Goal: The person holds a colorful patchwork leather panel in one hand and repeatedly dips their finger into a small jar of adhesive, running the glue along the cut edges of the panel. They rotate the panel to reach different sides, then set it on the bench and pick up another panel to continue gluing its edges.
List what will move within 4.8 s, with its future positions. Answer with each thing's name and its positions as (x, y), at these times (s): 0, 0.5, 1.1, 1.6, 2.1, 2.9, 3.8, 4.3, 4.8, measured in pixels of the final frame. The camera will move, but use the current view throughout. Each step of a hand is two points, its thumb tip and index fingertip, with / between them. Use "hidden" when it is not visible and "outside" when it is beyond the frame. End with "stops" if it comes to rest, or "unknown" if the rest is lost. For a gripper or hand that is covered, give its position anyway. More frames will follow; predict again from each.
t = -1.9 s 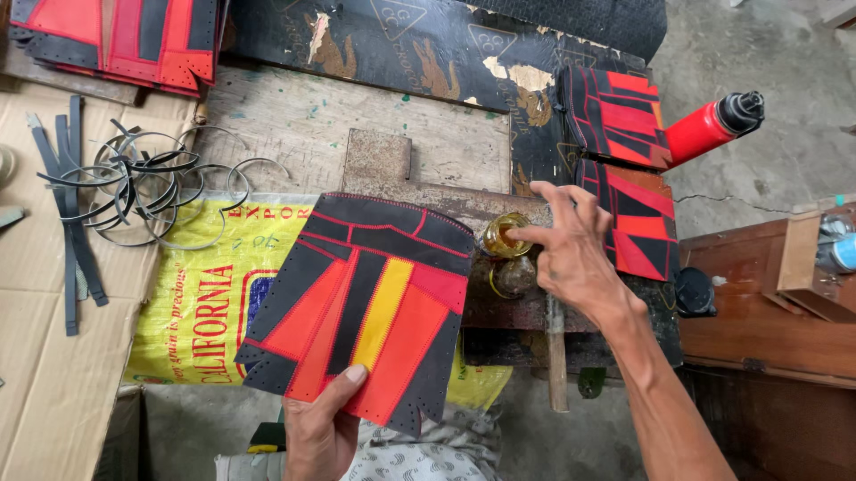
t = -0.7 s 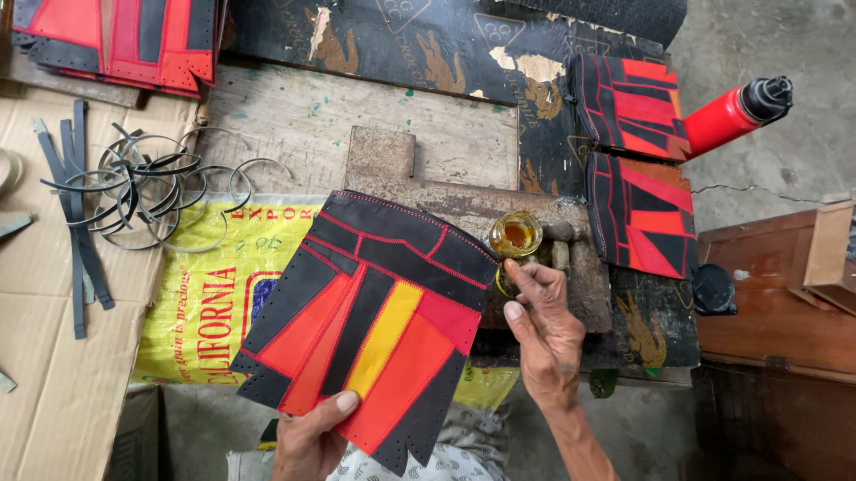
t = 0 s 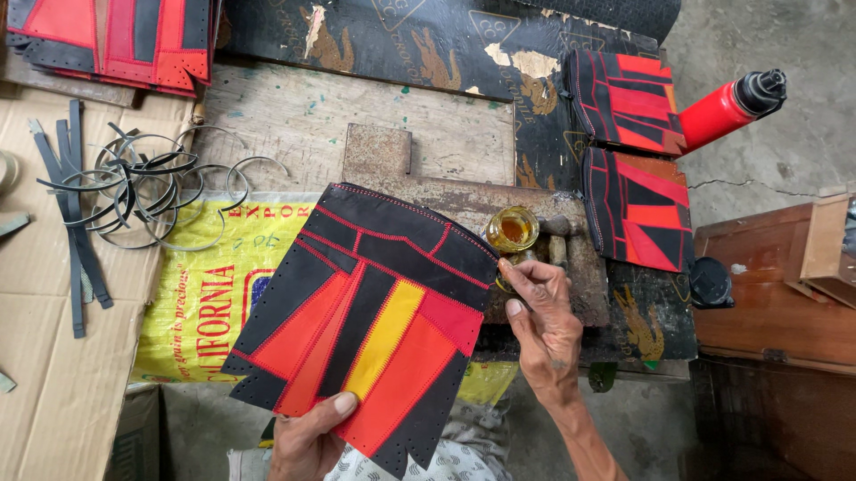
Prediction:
patchwork leather panel with yellow stripe: (368, 321) (367, 321) (366, 320) (367, 320) (366, 319) (365, 316) (366, 309) (371, 306) (374, 289)
left hand: (342, 397)/(336, 347) (340, 398)/(334, 347) (339, 398)/(335, 346) (340, 397)/(336, 346) (340, 396)/(337, 347) (340, 394)/(336, 341) (344, 383)/(342, 334) (354, 370)/(345, 330) (367, 364)/(356, 322)
right hand: (510, 301)/(505, 267) (515, 301)/(500, 273) (526, 306)/(514, 283) (519, 316)/(495, 293) (513, 316)/(492, 297) (516, 317)/(482, 314) (513, 334)/(472, 342) (555, 245)/(527, 243) (509, 312)/(497, 295)

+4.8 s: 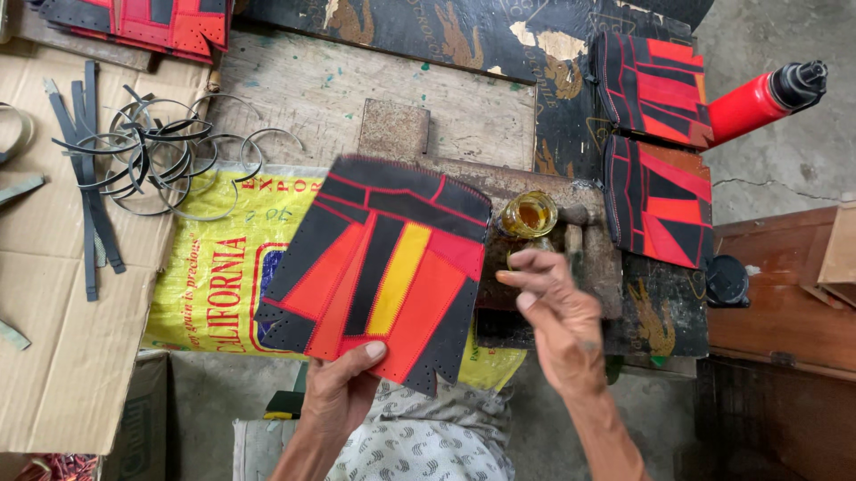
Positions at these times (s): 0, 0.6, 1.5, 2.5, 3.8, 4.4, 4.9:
patchwork leather panel with yellow stripe: (384, 271) (391, 265) (392, 264) (398, 236) (398, 227) (397, 230) (391, 230)
left hand: (374, 345)/(364, 303) (378, 349)/(373, 303) (376, 347)/(372, 306) (384, 320)/(378, 280) (385, 295)/(379, 253) (377, 298)/(369, 249) (379, 300)/(368, 253)
right hand: (520, 301)/(509, 283) (512, 309)/(501, 274) (516, 306)/(494, 279) (529, 306)/(492, 301) (520, 322)/(480, 306) (491, 325)/(497, 251) (513, 317)/(490, 267)

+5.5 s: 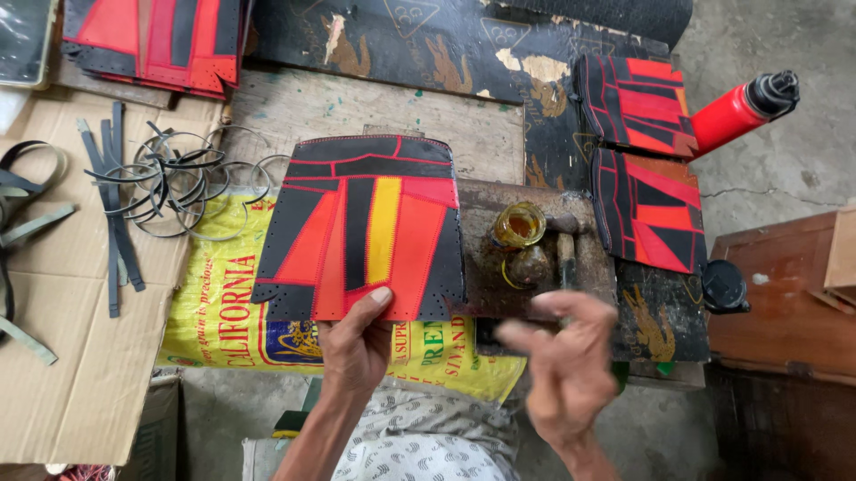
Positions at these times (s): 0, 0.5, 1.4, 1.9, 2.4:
patchwork leather panel with yellow stripe: (370, 228) (381, 191) (403, 285) (392, 271) (372, 272)
left hand: (378, 295)/(362, 262) (409, 269)/(387, 231) (397, 259)/(406, 235) (393, 245)/(407, 228) (375, 239)/(391, 223)
right hand: (529, 336)/(516, 316) (458, 253)/(512, 194) (481, 261)/(510, 167) (557, 245)/(519, 228) (561, 243)/(532, 241)

